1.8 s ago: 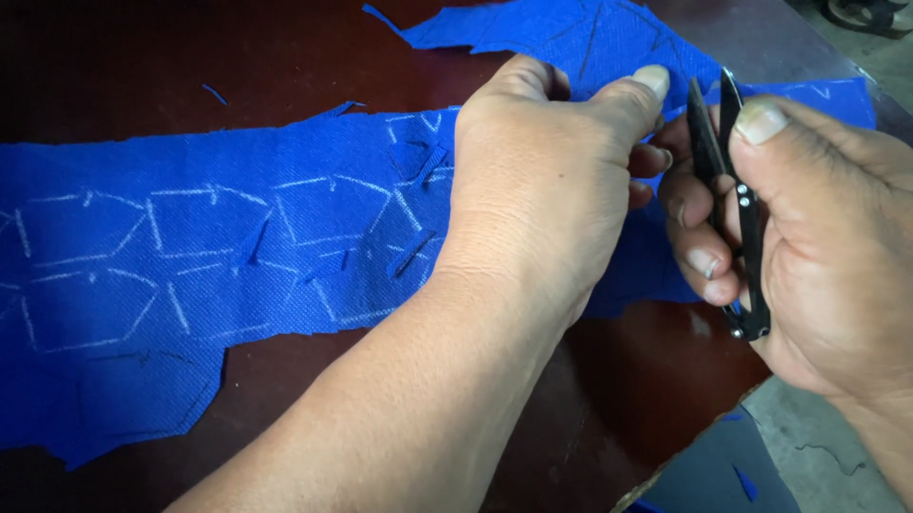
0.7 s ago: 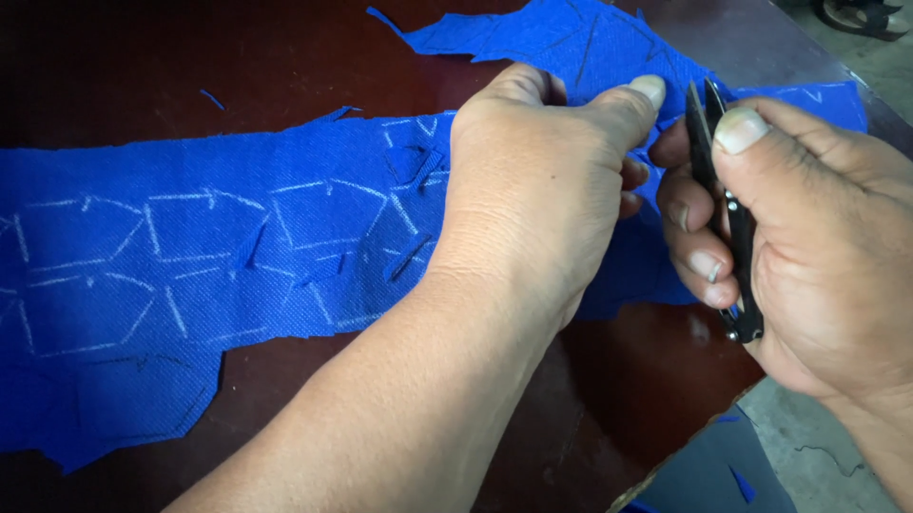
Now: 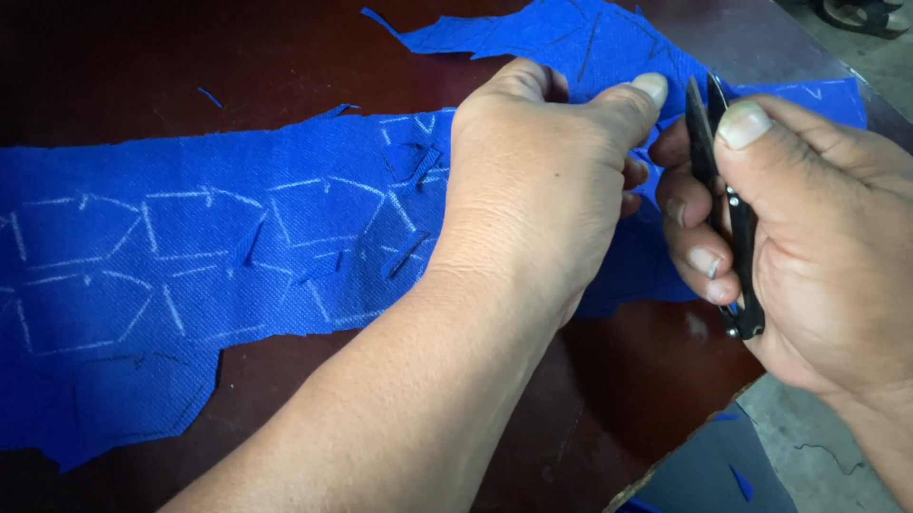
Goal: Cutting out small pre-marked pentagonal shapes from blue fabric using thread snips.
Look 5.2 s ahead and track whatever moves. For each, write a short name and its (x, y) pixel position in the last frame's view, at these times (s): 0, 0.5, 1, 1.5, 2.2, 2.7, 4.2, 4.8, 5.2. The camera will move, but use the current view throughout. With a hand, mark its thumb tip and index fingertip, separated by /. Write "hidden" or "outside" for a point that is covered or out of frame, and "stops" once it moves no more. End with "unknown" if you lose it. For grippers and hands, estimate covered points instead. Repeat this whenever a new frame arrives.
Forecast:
small blue fabric piece with dark outlines: (579, 47) (584, 50) (571, 43) (562, 37) (592, 50) (591, 50) (593, 46) (600, 54) (604, 51)
left hand: (657, 76)/(586, 113) (666, 77)/(589, 108) (646, 68)/(577, 108) (636, 53)/(565, 110) (666, 81)/(590, 116) (668, 81)/(591, 112) (667, 84)/(587, 116) (677, 95)/(603, 111) (682, 97)/(605, 118)
right hand: (730, 111)/(663, 158) (722, 106)/(670, 156) (746, 108)/(658, 154) (718, 119)/(650, 164) (708, 110)/(662, 162) (709, 112)/(663, 163) (714, 113)/(666, 165) (719, 117)/(704, 174) (713, 112)/(687, 163)

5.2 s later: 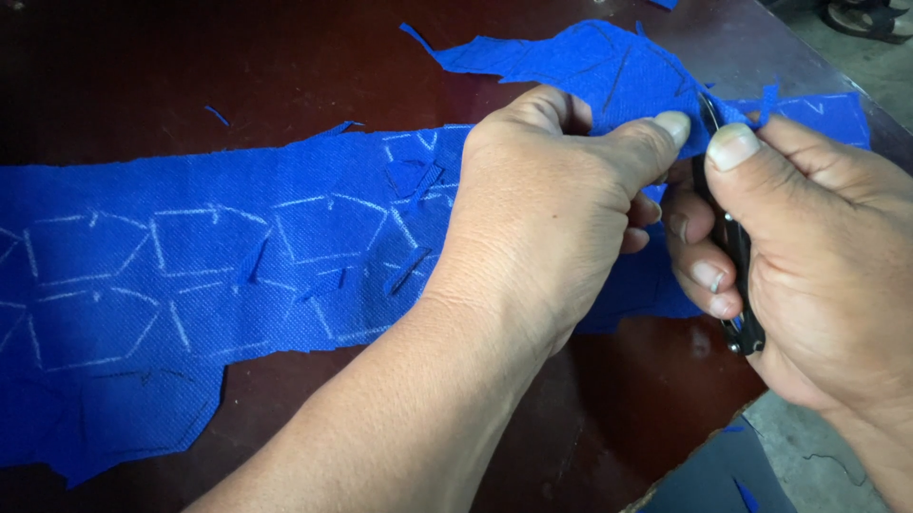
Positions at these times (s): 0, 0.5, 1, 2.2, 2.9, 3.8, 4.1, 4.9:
black thread snips: (729, 225) (731, 224) (732, 224) (777, 214) (729, 210) (717, 230) (717, 230) (724, 219)
small blue fabric piece with dark outlines: (602, 73) (604, 74) (620, 82) (688, 123) (650, 93) (652, 80) (653, 79) (646, 84)
left hand: (680, 118)/(603, 138) (680, 115)/(607, 148) (689, 133)/(617, 147) (685, 188)/(698, 175) (634, 105)/(635, 111) (637, 90)/(627, 118) (640, 91)/(636, 114) (632, 108)/(617, 117)
right hand: (712, 130)/(687, 180) (719, 134)/(692, 186) (716, 131)/(699, 180) (723, 149)/(749, 142) (753, 136)/(678, 157) (692, 143)/(662, 183) (686, 145)/(666, 191) (725, 138)/(652, 160)

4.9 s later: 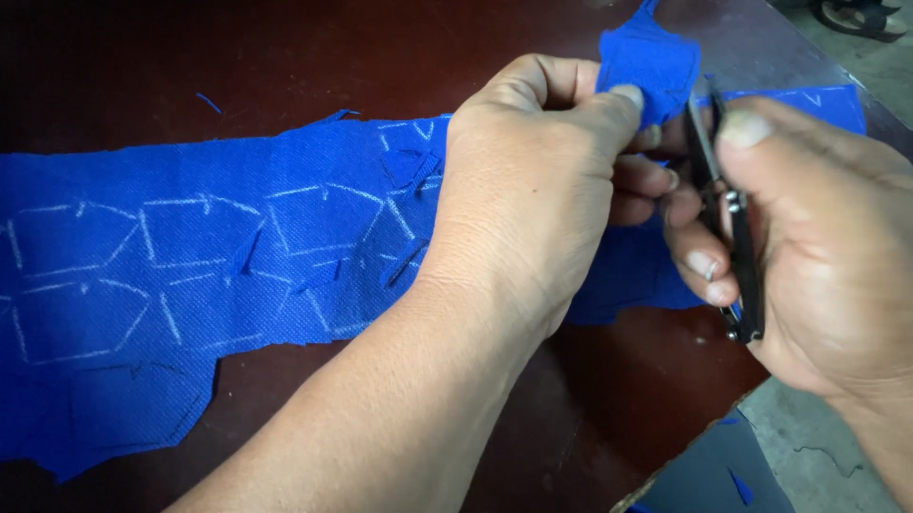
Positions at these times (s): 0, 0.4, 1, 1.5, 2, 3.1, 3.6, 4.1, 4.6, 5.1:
black thread snips: (726, 209) (748, 201) (716, 212) (722, 213) (724, 213) (770, 199) (726, 209) (716, 208) (708, 215) (715, 212)
small blue fabric piece with dark outlines: (649, 71) (673, 100) (632, 76) (642, 66) (668, 83) (581, 66) (563, 54) (572, 50) (526, 67) (531, 57)
left hand: (634, 96)/(620, 105) (684, 98)/(656, 146) (646, 103)/(606, 117) (657, 76)/(610, 114) (691, 82)/(611, 160) (632, 87)/(610, 94) (642, 95)/(625, 105) (686, 89)/(636, 124) (642, 89)/(608, 117) (678, 89)/(609, 117)
right hand: (728, 128)/(653, 150) (679, 176)/(684, 137) (723, 132)/(658, 151) (724, 129)/(667, 171) (722, 127)/(674, 178) (818, 115)/(740, 111) (750, 134)/(676, 141) (732, 124)/(674, 166) (720, 136)/(665, 154) (724, 129)/(667, 166)

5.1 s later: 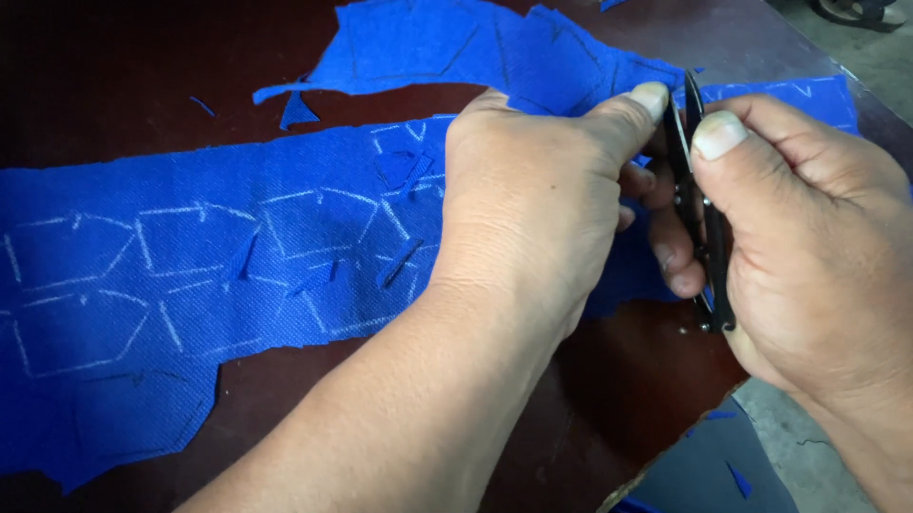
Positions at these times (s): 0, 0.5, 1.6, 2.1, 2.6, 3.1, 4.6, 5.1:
black thread snips: (699, 202) (704, 196) (709, 195) (704, 196) (706, 198) (752, 181) (710, 204) (718, 204)
small blue fabric piece with dark outlines: (514, 54) (526, 74) (532, 77) (527, 79) (531, 79) (655, 67) (636, 76) (638, 75)
left hand: (658, 83)/(592, 112) (661, 95)/(643, 152) (664, 97)/(656, 183) (658, 95)/(646, 190) (667, 97)/(657, 172) (654, 151)/(684, 158) (651, 84)/(622, 126) (671, 117)/(611, 130)
right hand: (705, 120)/(651, 158) (706, 110)/(671, 156) (711, 109)/(671, 139) (703, 112)/(665, 135) (699, 111)/(677, 133) (705, 114)/(701, 111) (716, 115)/(656, 158) (715, 114)/(683, 169)

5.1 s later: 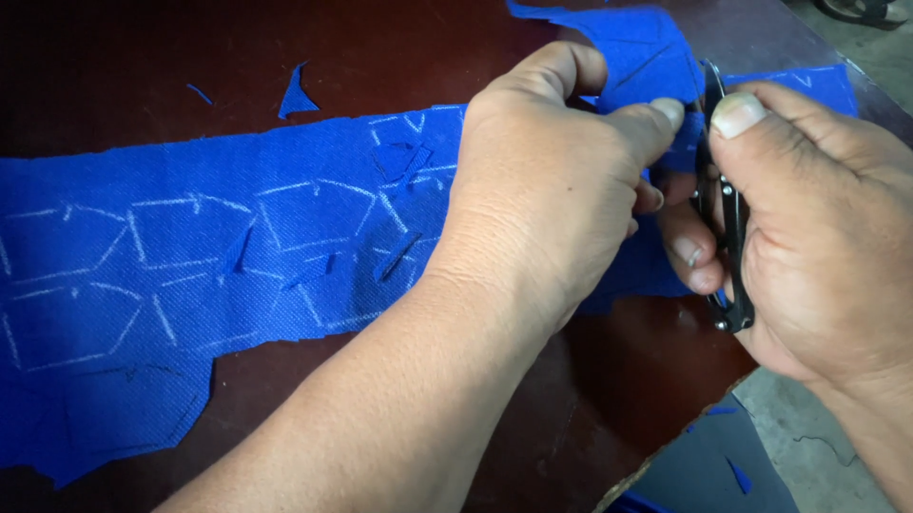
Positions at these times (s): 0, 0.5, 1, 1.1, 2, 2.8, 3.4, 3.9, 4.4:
black thread snips: (723, 197) (724, 196) (722, 197) (724, 197) (724, 201) (728, 198) (730, 198) (725, 199) (737, 177)
small blue fabric piece with dark outlines: (645, 63) (647, 65) (653, 72) (656, 74) (665, 98) (668, 73) (673, 75) (666, 79) (666, 86)
left hand: (677, 107)/(617, 120) (662, 61)/(630, 111) (672, 79)/(635, 129) (680, 84)/(631, 127) (679, 21)/(618, 135) (684, 90)/(636, 138) (699, 95)/(646, 143) (701, 113)/(648, 147) (664, 92)/(603, 135)
right hand: (722, 105)/(688, 161) (726, 102)/(687, 163) (716, 103)/(676, 148) (720, 104)/(679, 145) (716, 105)/(699, 157) (721, 103)/(701, 158) (725, 102)/(690, 137) (717, 101)/(689, 123) (773, 74)/(723, 172)

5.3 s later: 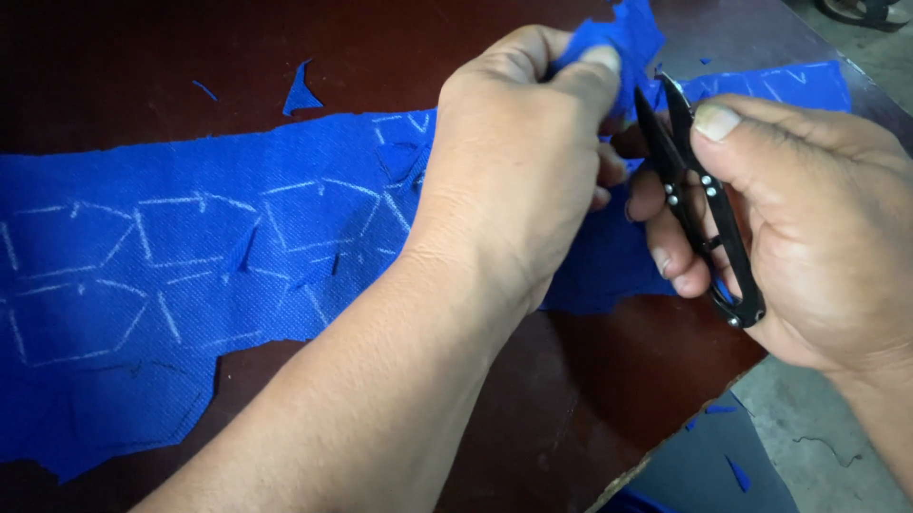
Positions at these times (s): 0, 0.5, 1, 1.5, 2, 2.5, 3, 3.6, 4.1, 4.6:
black thread snips: (696, 197) (697, 191) (690, 192) (694, 190) (743, 166) (746, 184) (776, 187) (732, 200) (692, 198) (703, 199)
small blue fabric piece with dark outlines: (616, 50) (598, 58) (600, 46) (611, 34) (603, 32) (608, 30) (675, 58) (624, 55) stops
left hand: (607, 52)/(628, 78) (585, 35)/(596, 66) (623, 52)/(607, 84) (634, 38)/(631, 73) (612, 40)/(617, 80) outside/(613, 6) (598, 87)/(608, 92) (597, 60)/(609, 71) (606, 52)/(622, 70) (614, 61)/(606, 88)
right hand: (698, 113)/(643, 164) (709, 101)/(633, 154) (694, 108)/(631, 163) (703, 98)/(634, 160) (754, 63)/(675, 79) (727, 134)/(714, 93) (808, 85)/(786, 78) (753, 112)/(647, 122) (683, 112)/(630, 163) (669, 106)/(632, 159)

